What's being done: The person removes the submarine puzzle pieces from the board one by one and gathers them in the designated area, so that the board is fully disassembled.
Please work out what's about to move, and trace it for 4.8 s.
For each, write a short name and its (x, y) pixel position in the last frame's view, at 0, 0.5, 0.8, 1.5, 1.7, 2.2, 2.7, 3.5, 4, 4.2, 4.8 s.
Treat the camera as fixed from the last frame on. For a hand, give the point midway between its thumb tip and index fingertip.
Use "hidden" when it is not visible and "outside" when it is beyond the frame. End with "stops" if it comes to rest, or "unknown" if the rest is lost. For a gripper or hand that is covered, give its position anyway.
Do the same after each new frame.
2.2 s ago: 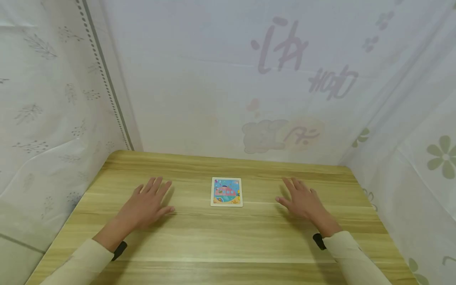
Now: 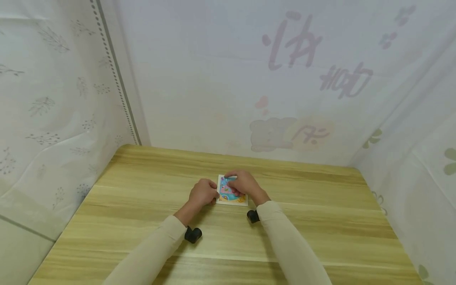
blue and purple corner puzzle piece: (224, 180) (224, 180) (224, 180) (225, 180) (225, 180) (224, 180) (227, 179) (263, 176) stops
right hand: (221, 182) (220, 182) (219, 182) (221, 179) (220, 179) (219, 180) (224, 182) (258, 175) (256, 176) (256, 176) (256, 170)

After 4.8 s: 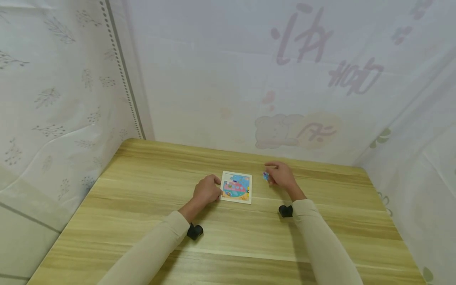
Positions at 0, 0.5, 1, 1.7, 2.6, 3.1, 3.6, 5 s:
blue edge puzzle piece with dark mark: (237, 179) (237, 179) (237, 179) (237, 179) (237, 179) (237, 177) (237, 177) (281, 175)
right hand: (261, 167) (239, 171) (233, 179) (232, 179) (231, 177) (233, 179) (233, 182) (278, 175)

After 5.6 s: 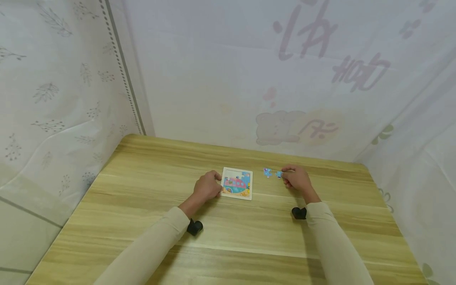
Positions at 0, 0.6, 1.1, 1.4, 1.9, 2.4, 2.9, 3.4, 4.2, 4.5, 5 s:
light blue corner puzzle piece: (246, 176) (246, 176) (246, 176) (246, 176) (246, 176) (246, 175) (248, 175) (256, 171) (298, 175) stops
right hand: (278, 174) (277, 171) (254, 169) (243, 176) (241, 178) (242, 177) (242, 177) (252, 173) (294, 173) stops

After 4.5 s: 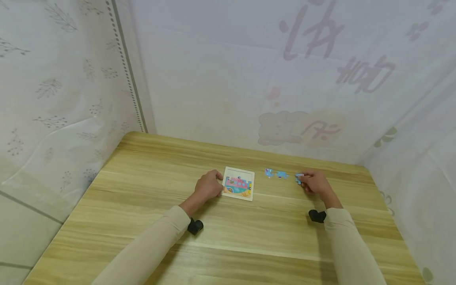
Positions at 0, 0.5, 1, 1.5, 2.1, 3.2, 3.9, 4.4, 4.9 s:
pink and blue submarine nose puzzle piece: (231, 182) (231, 182) (231, 182) (231, 182) (231, 182) (230, 180) (230, 181) (230, 180) (245, 176)
right hand: (295, 176) (295, 176) (294, 172) (263, 165) (229, 178) (227, 181) (225, 183) (225, 183) (241, 178)

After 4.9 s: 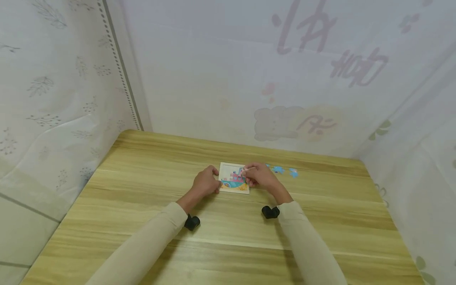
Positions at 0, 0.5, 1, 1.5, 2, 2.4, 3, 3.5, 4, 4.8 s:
pink and blue submarine nose puzzle piece: (241, 172) (264, 179) (266, 178) stops
right hand: (238, 173) (260, 177) (262, 179) (262, 179) (255, 174) (239, 172) (229, 176) (229, 176) (229, 173) (230, 178)

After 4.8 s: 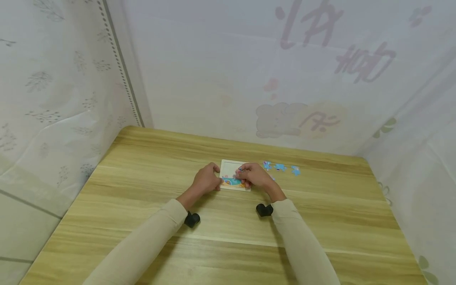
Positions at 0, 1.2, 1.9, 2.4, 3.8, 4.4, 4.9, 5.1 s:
pink submarine body puzzle piece: (239, 173) (282, 175) (282, 179) stops
right hand: (232, 176) (281, 178) (279, 179) (278, 178) (243, 175) (242, 178) stops

